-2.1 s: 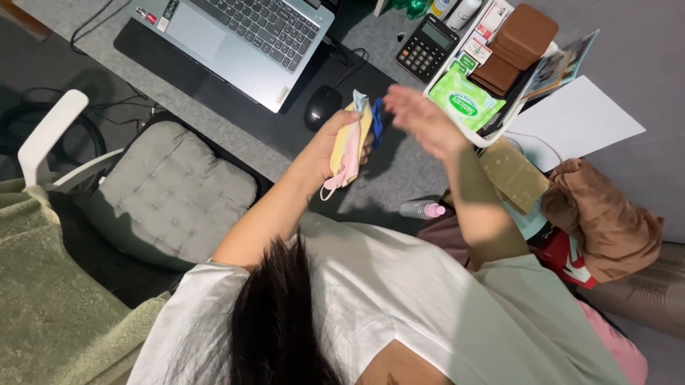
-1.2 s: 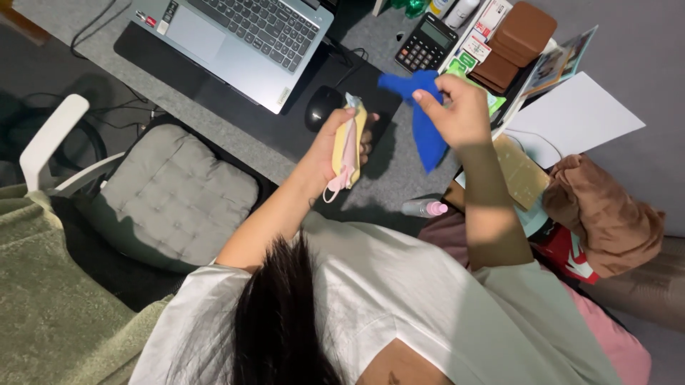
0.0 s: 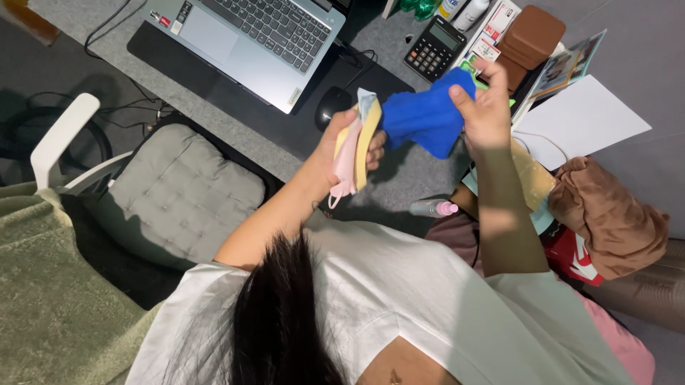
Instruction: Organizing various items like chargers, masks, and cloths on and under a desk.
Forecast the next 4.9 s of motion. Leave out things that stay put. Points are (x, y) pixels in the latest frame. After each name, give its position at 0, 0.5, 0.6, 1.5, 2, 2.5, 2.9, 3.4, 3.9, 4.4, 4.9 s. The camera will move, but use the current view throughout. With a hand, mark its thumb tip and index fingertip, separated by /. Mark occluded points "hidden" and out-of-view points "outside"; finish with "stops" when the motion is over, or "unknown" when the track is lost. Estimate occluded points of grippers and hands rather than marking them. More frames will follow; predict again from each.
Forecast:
bundle of face masks and yellow cloth: (354, 144) (350, 139) (348, 138) (292, 159) (276, 166) (294, 163) (321, 147) (339, 175) (334, 197) (286, 161) (253, 165)
blue cloth: (426, 115) (424, 120) (417, 121) outside outside outside hidden hidden hidden hidden hidden
small clear spray bottle with pink top: (432, 209) (432, 209) (432, 209) (432, 209) (432, 209) (432, 209) (432, 209) (432, 209) (432, 209) (422, 200) (441, 143)
left hand: (350, 112)/(375, 126) (345, 107)/(367, 118) (344, 104)/(367, 116) (271, 119)/(302, 130) (247, 129)/(279, 136) (267, 125)/(287, 140) (298, 122)/(327, 125) (341, 176)/(350, 166) (336, 206)/(347, 190) (293, 167)/(291, 163) (262, 168)/(260, 162)
right hand: (451, 89)/(469, 62) (440, 115)/(444, 108) (441, 110)/(442, 106) unknown

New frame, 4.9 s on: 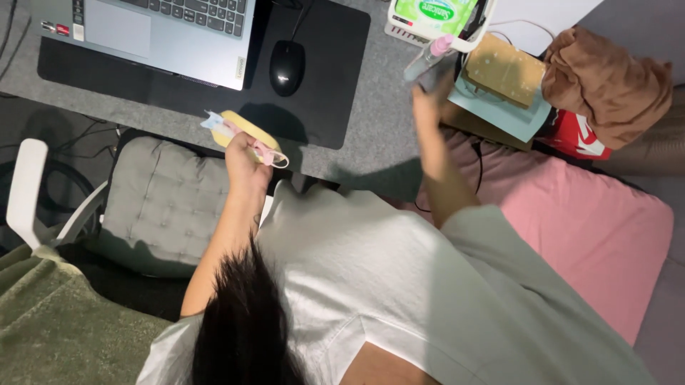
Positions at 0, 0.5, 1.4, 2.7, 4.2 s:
bundle of face masks and yellow cloth: (244, 137) (251, 138) (226, 166) outside outside
left hand: (254, 138)/(249, 132) (259, 139)/(254, 133) (239, 164)/(241, 152) outside outside
right hand: (416, 85)/(449, 67) (395, 109)/(396, 99) (240, 204)/(236, 149) outside outside

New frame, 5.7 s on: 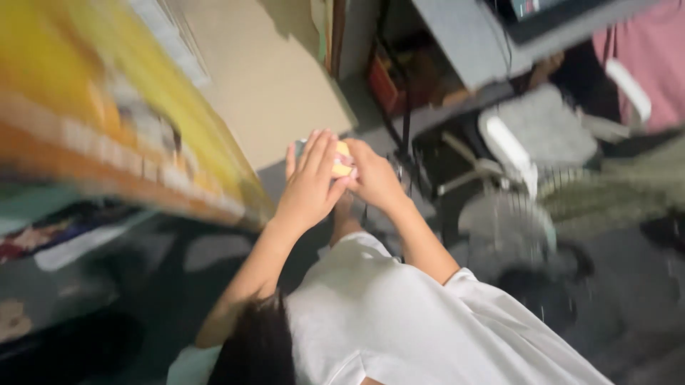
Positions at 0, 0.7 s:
bundle of face masks and yellow cloth: (338, 159) (277, 77)
left hand: (345, 178)/(332, 137) (276, 93)/(274, 58)
right hand: (339, 176)/(343, 140) (279, 95)/(281, 65)

